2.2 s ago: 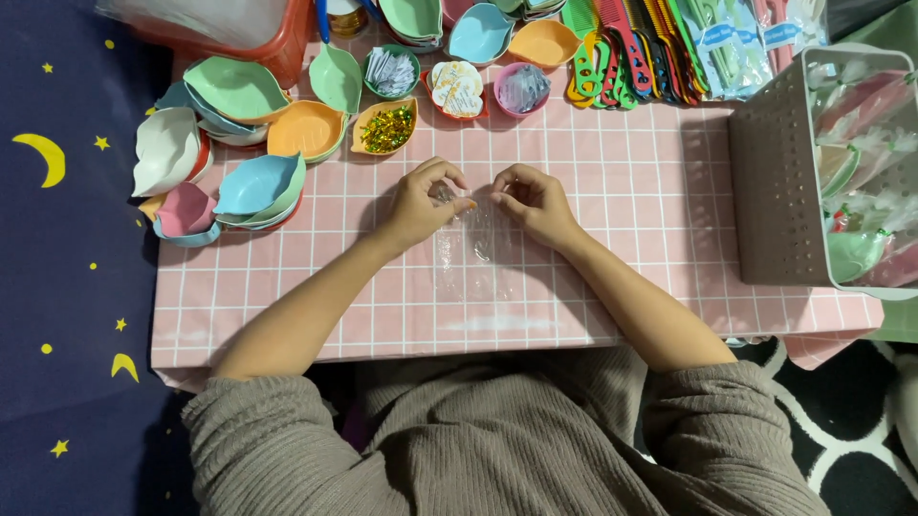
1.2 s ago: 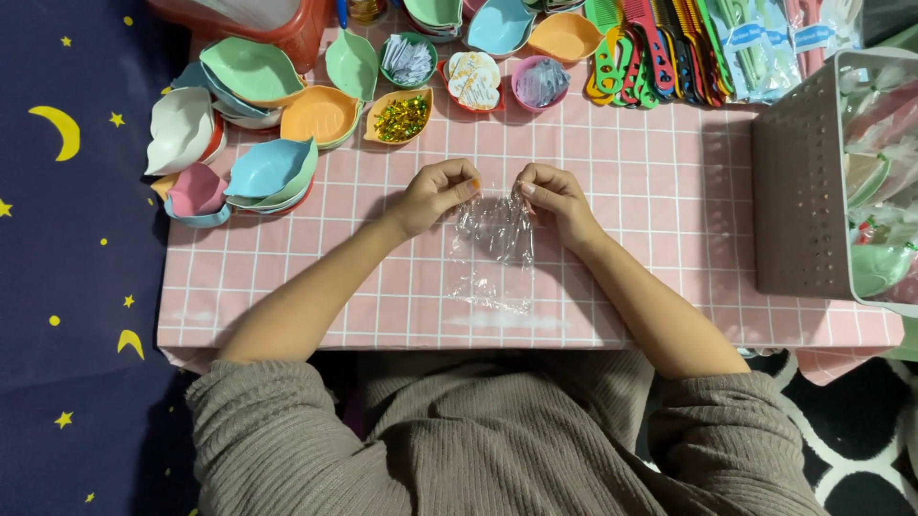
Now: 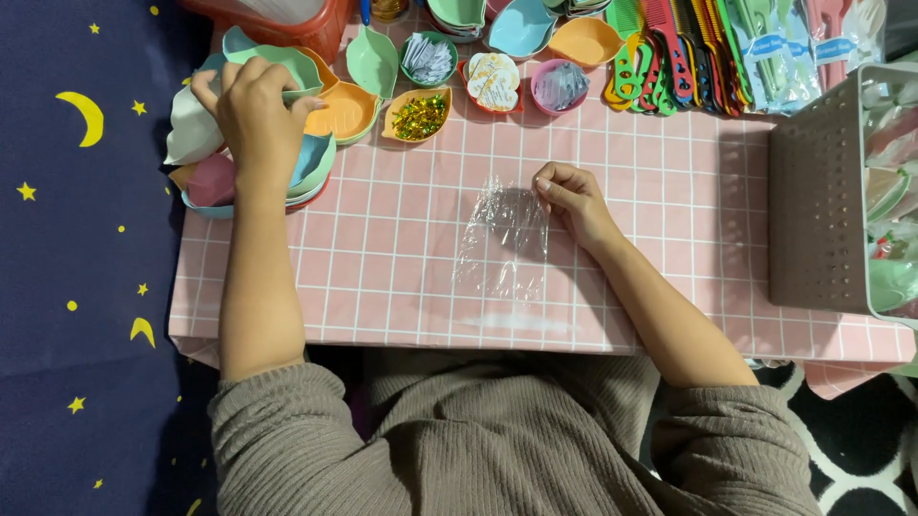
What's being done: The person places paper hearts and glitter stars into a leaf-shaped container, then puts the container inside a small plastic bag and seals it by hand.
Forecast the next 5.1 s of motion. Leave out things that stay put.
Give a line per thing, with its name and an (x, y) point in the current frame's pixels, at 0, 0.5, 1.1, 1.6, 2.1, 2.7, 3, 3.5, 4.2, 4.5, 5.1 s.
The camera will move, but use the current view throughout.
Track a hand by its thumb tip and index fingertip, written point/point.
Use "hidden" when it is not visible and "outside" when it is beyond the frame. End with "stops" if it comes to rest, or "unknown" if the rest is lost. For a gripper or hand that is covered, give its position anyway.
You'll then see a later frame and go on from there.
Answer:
small clear plastic bag: (503, 242) (502, 243) (502, 244) (501, 252) (503, 257) (486, 247) (487, 265) (491, 262) (509, 258) (497, 254) (489, 241)
green leaf-shaped dish: (280, 69) (326, 50) (469, 123) (509, 175) (517, 197) (472, 128) (487, 151) (485, 164) (498, 184) (499, 194) (483, 180)
left hand: (329, 102)/(292, 99) (382, 91)/(370, 93) (477, 178)/(451, 155) (470, 182)/(475, 188) (509, 225)/(494, 146) (458, 149)/(440, 99) (465, 157)/(469, 120) (463, 161)/(478, 135) (481, 181)/(493, 150) (485, 177)/(497, 162) (469, 164)/(478, 149)
right hand: (537, 183)/(541, 195) (534, 183)/(538, 199) (531, 185)/(529, 195) (529, 202)/(524, 158) (524, 189)/(515, 188) (527, 197)/(524, 196) (516, 216)/(509, 218) (519, 213)/(516, 184) (526, 197)/(530, 163) (519, 208)/(519, 155) (529, 136)/(522, 129)

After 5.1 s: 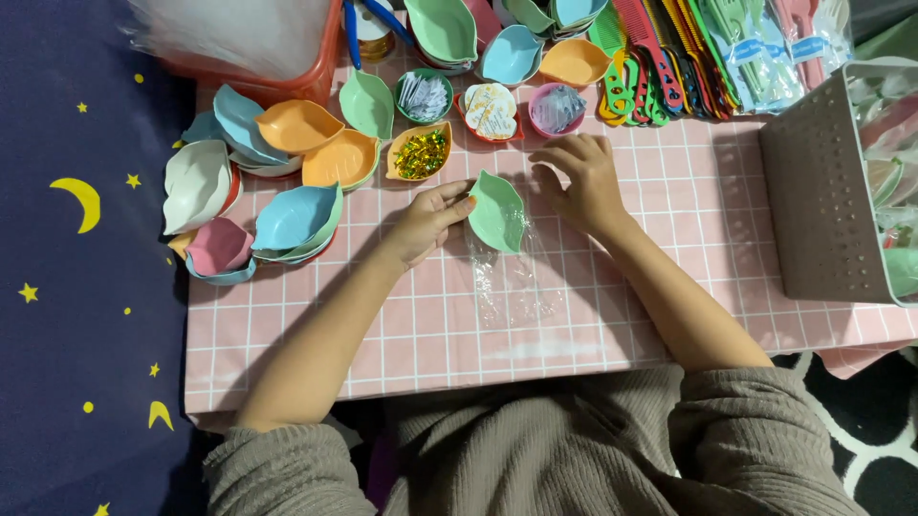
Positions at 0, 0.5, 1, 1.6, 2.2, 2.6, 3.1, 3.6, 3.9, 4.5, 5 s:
small clear plastic bag: (509, 272) (517, 266) (516, 268) (508, 266) (503, 269) (500, 268) (498, 266) (496, 264) (496, 266) (480, 253) (491, 261)
green leaf-shaped dish: (496, 212) (496, 204) (494, 205) (491, 202) (490, 207) (487, 211) (490, 203) (487, 203) (488, 204) (469, 195) (482, 200)
white printed paper heart: hidden hidden (516, 98) (492, 142) hidden hidden hidden (591, 177) stops
left hand: (481, 199)/(486, 181) (469, 195)/(473, 177) (468, 196)/(468, 177) (464, 190)/(477, 174) (473, 187)/(480, 182) (467, 185)/(477, 182) (470, 187)/(478, 180) (465, 188)/(479, 187) (464, 189)/(479, 180) (440, 174)/(454, 171) (454, 184)/(467, 163)
right hand: (539, 166)/(532, 160) (506, 117)/(514, 99) (522, 96)/(511, 88) (505, 124)/(492, 126) (487, 177)/(473, 151) (479, 175)/(476, 167) (512, 138)/(489, 127) (580, 101)/(542, 109) (638, 102)/(579, 84) (585, 192)/(600, 163) (583, 182)/(589, 169)

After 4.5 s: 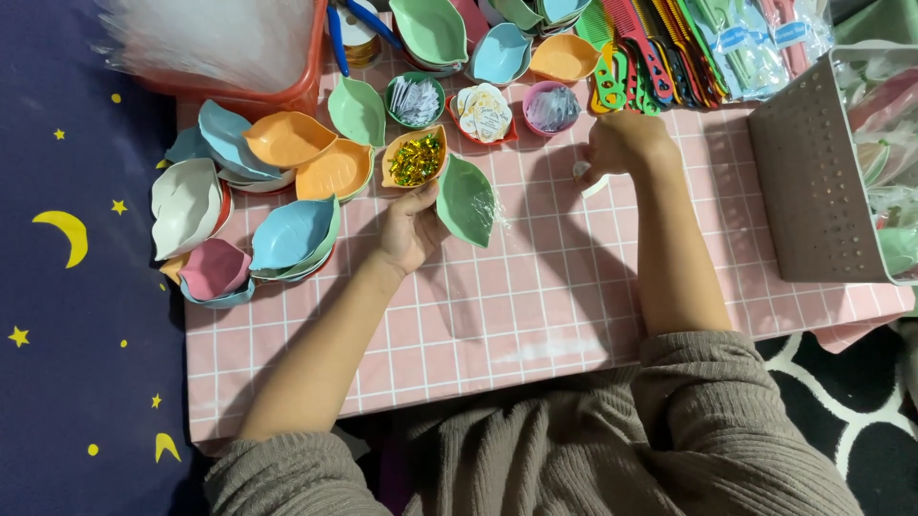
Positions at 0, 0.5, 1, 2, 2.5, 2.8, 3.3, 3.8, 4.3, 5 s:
small clear plastic bag: (480, 258) (492, 265) (495, 267) (496, 269) (496, 268) (497, 268) (499, 271) (540, 273) (556, 265) (554, 269)
green leaf-shaped dish: (466, 201) (479, 205) (480, 206) (483, 211) (480, 206) (481, 203) (483, 206) (519, 211) (553, 200) (544, 214)
white printed paper heart: (590, 178) (584, 176) (536, 109) (473, 185) (479, 213) (481, 211) (489, 218) (517, 218) (554, 208) (540, 221)
left hand: (435, 181)/(449, 176) (451, 190)/(462, 168) (451, 199)/(461, 172) (462, 192)/(469, 171) (457, 191)/(464, 172) (455, 190)/(460, 170) (455, 193)/(463, 176) (497, 196)/(490, 165) (548, 204)/(534, 158) (535, 200)/(526, 172)
right hand: (580, 189)/(593, 160) (579, 180)/(583, 166) (552, 98)/(533, 80) (487, 173)/(479, 169) (483, 200)/(483, 200) (489, 198)/(486, 190) (506, 201)/(500, 197) (554, 205)/(545, 204) (582, 186)/(575, 169) (555, 202)/(547, 177)

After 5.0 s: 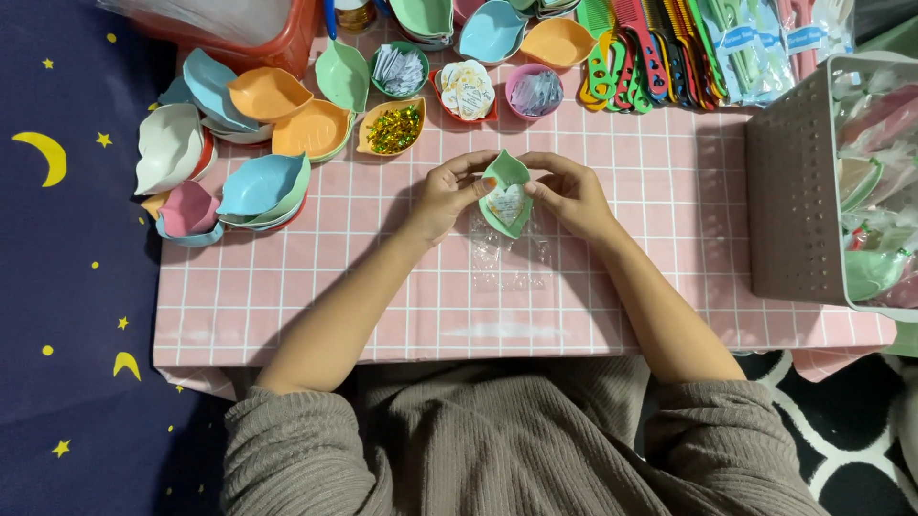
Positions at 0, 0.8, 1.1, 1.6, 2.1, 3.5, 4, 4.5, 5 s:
small clear plastic bag: (511, 251) (500, 246) (500, 246) (500, 247) (502, 247) (500, 247) (533, 250) (512, 253) (503, 243)
green leaf-shaped dish: (506, 195) (507, 192) (507, 192) (506, 193) (505, 194) (505, 194) (530, 202) (519, 210) (508, 229)
white printed paper heart: (505, 202) (507, 199) (505, 199) (506, 200) (505, 201) (504, 202) (531, 208) (518, 217) (509, 235)
gold twist tie: hidden hidden hidden hidden (402, 111) (476, 171) hidden hidden hidden
left hand: (500, 181)/(497, 152) (410, 114)/(423, 106) (406, 126)/(417, 102) (402, 123)/(417, 104) (400, 120)/(411, 117) (473, 171)/(481, 170) (507, 205)/(503, 228) (509, 186)/(518, 192) (503, 187)/(506, 184)
right hand: (516, 184)/(511, 158) (525, 182)/(516, 152) (529, 184)/(519, 157) (529, 186)/(515, 164) (528, 188)/(515, 165) (522, 191)/(516, 156) (547, 193)/(535, 145) (533, 193)/(526, 172) (522, 200)/(525, 190)

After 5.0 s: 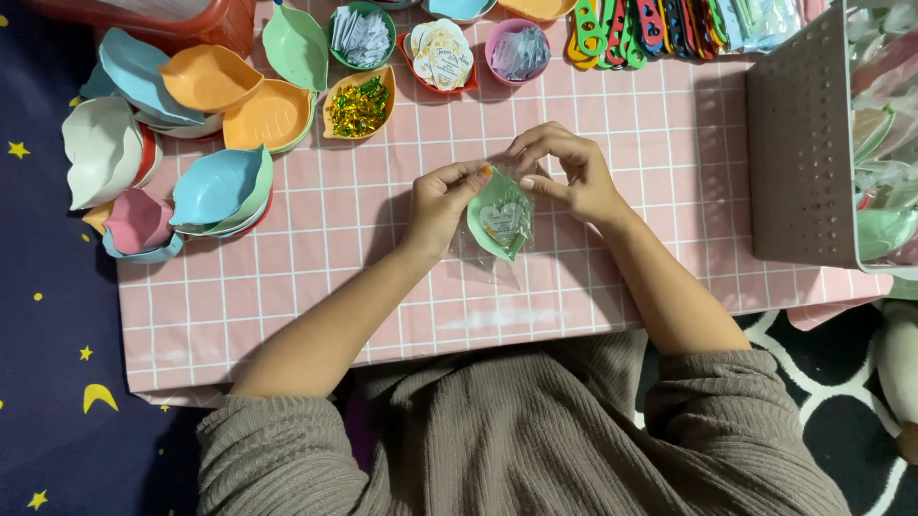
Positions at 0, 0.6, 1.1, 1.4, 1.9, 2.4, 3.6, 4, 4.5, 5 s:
small clear plastic bag: (495, 229) (492, 227) (494, 228) (493, 226) (490, 226) (483, 222) (499, 198) stops
green leaf-shaped dish: (499, 214) (498, 214) (501, 219) (500, 215) (497, 224) (487, 229) (504, 205) (509, 198) stops
white printed paper heart: (501, 221) (499, 223) (501, 227) (500, 222) (494, 228) (483, 231) (501, 212) stops
left hand: (490, 167)/(493, 162) (491, 166)/(489, 164) (497, 168)/(493, 163) (496, 172)/(491, 159) (497, 172)/(489, 164) (487, 165)/(481, 162) (455, 144)/(458, 142) (464, 162)/(466, 159) (462, 167)/(481, 157) (459, 186)/(479, 187)
right hand: (513, 183)/(515, 171) (507, 187)/(512, 180) (497, 195)/(492, 171) (504, 178)/(506, 166) (498, 183)/(507, 176) (493, 184)/(503, 184) (499, 155)/(492, 157) (512, 147)/(502, 153) stops

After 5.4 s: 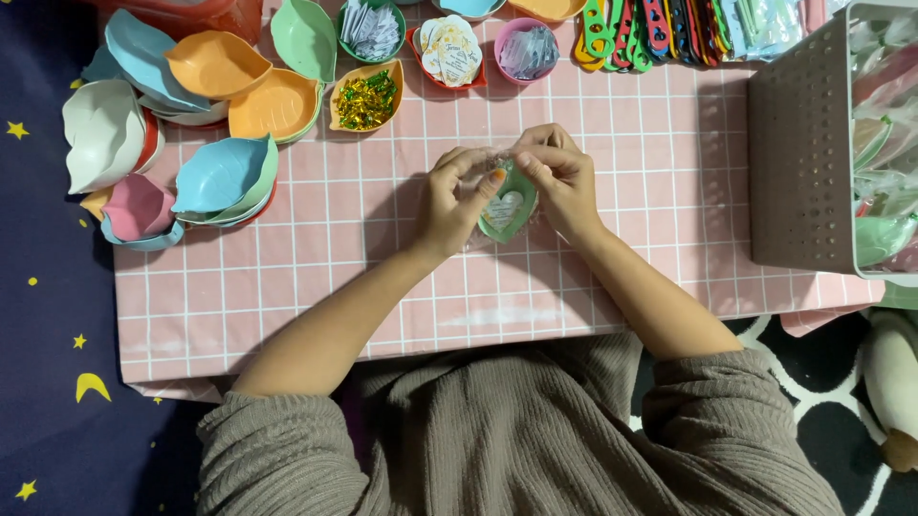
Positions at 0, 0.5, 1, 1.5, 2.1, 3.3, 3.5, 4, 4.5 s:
small clear plastic bag: (505, 201) (494, 205) (488, 217) (492, 223) (493, 222) (503, 230) (501, 242) (503, 215) (503, 218)
green leaf-shaped dish: (506, 204) (494, 205) (488, 217) (492, 223) (492, 220) (502, 230) (499, 240) (503, 218) (503, 223)
white printed paper heart: (503, 209) (493, 210) (487, 223) (492, 231) hidden hidden hidden hidden (502, 223)
gold twist tie: (464, 159) (476, 164) (490, 168) hidden hidden hidden hidden (479, 152) hidden
left hand: (504, 173)/(501, 160) (502, 167)/(494, 160) (489, 167)/(488, 170) (501, 174)/(499, 173) (492, 165)/(492, 168) (501, 163)/(493, 154) (493, 163)/(487, 157) (479, 152)/(482, 135) (512, 181)/(523, 165)
right hand: (515, 153)/(507, 158) (511, 156)/(492, 159) (502, 157)/(498, 183) (508, 171)/(503, 185) (501, 171)/(498, 175) (501, 181)/(504, 187) (482, 192)/(495, 196) (506, 172)/(489, 170) (508, 167)/(486, 142)

